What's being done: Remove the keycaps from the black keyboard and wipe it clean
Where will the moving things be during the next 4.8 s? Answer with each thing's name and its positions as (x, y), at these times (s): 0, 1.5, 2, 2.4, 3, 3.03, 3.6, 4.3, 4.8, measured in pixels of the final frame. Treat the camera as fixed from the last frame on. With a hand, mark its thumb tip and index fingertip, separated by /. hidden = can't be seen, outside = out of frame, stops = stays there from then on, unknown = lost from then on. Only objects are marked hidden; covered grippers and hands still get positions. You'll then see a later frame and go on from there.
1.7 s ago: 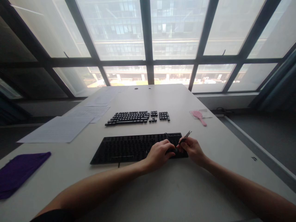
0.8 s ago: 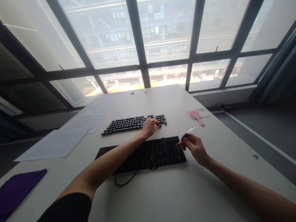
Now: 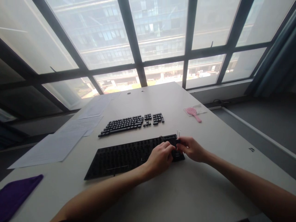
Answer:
keycap puller: (178, 141) (180, 141) (179, 143) (179, 145) (180, 138) (180, 138) (185, 133) stops
black keycap: hidden hidden hidden hidden (175, 145) (175, 144) (170, 139) (161, 122) (161, 122)
left hand: (171, 154)/(176, 152) (175, 153)/(174, 145) (176, 155)/(174, 146) (174, 153)/(174, 144) (176, 154)/(175, 142) (176, 153)/(175, 143) (169, 141)/(169, 139) (161, 124)/(162, 124) (161, 123)/(162, 122)
right hand: (177, 145)/(178, 149) (178, 146)/(179, 149) (179, 146)/(177, 150) (179, 146)/(176, 151) (177, 142)/(178, 145) (177, 141)/(178, 144) (181, 132)/(182, 136) stops

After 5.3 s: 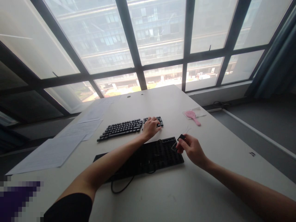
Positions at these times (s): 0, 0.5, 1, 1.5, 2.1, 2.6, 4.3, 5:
black keyboard: (140, 158) (140, 158) (140, 158) (139, 163) (137, 162) (133, 161) (138, 167) (138, 167)
keycap puller: (181, 138) (176, 139) (163, 143) (167, 138) (171, 130) hidden hidden hidden
purple cloth: (15, 203) (15, 203) (15, 203) (15, 203) (15, 203) (15, 203) outside (44, 212)
left hand: (161, 127)/(160, 125) (120, 133)/(122, 133) (96, 158)/(99, 152) (99, 155)/(103, 158) (98, 154)/(102, 157) (98, 154)/(101, 156) (27, 198)/(26, 192) (74, 205)/(72, 184)
right hand: (178, 139)/(180, 144) (180, 140)/(180, 146) (175, 143)/(175, 140) (179, 140)/(178, 134) (182, 134)/(181, 130) unknown

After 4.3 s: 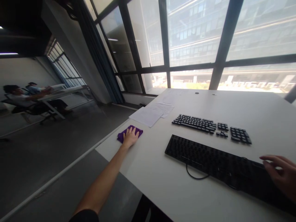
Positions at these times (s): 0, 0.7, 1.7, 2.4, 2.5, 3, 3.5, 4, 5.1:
purple cloth: (129, 134) (150, 146) (169, 147) (172, 142) stops
left hand: (139, 132)/(137, 128) (160, 154)/(159, 140) (169, 135)/(171, 129) unknown

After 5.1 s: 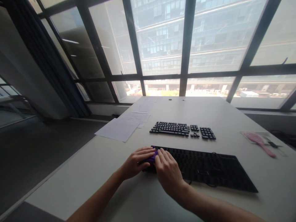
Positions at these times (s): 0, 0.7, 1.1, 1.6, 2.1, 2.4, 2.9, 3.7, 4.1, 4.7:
purple cloth: (152, 159) (149, 171) (149, 175) (149, 178) (158, 177) (158, 175) (157, 167) (158, 168) (157, 167) (160, 164)
left hand: (149, 165)/(155, 154) (150, 160)/(153, 150) (150, 164)/(151, 159) (149, 164)/(150, 164) (148, 155)/(152, 149) (155, 166)/(164, 155) (153, 156)/(157, 148) (151, 188)/(156, 149) (150, 188)/(156, 149) (150, 183)/(154, 147)
right hand: (157, 162)/(155, 156) (153, 168)/(156, 169) (155, 167)/(154, 165) (154, 165)/(149, 161) (160, 161)/(157, 158) (155, 195)/(155, 160) (153, 177)/(154, 161) (157, 176)/(151, 164) (162, 167)/(158, 161) (156, 171)/(154, 158)

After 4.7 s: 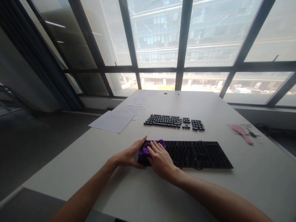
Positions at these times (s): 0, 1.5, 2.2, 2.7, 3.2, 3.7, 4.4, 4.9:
purple cloth: (151, 152) (151, 151) (152, 151) (152, 147) (152, 153) (152, 153) (162, 134) (154, 149)
left hand: (142, 169)/(146, 137) (141, 167)/(146, 137) (141, 167)/(148, 143) (141, 167)/(148, 141) (141, 166)/(145, 136) (141, 166)/(145, 136) (141, 166)/(145, 137) (149, 161)/(151, 141)
right hand: (148, 158)/(146, 147) (147, 159)/(146, 151) (147, 161)/(147, 154) (152, 152)/(150, 148) (146, 165)/(144, 156) (147, 162)/(146, 155) (162, 139)/(159, 136) (151, 154)/(151, 142)

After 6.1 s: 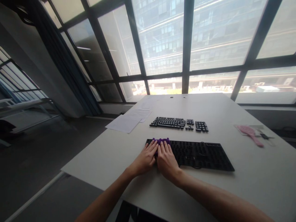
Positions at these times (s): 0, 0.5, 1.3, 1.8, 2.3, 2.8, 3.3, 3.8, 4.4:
purple cloth: (159, 147) (159, 147) (159, 148) (158, 148) (158, 150) (157, 150) (157, 150) (156, 149) (156, 153)
left hand: (155, 157)/(160, 144) (154, 157)/(159, 146) (153, 158)/(158, 145) (151, 156)/(158, 148) (150, 154)/(154, 151) (151, 158)/(157, 146) (153, 158)/(157, 149) (151, 153)/(154, 149) (152, 152)/(153, 152)
right hand: (160, 156)/(158, 145) (159, 155)/(160, 145) (156, 156)/(157, 144) (159, 153)/(156, 149) (152, 159)/(152, 149) (155, 157)/(153, 149) (156, 156)/(153, 153) (156, 155)/(152, 148) (156, 157)/(153, 149)

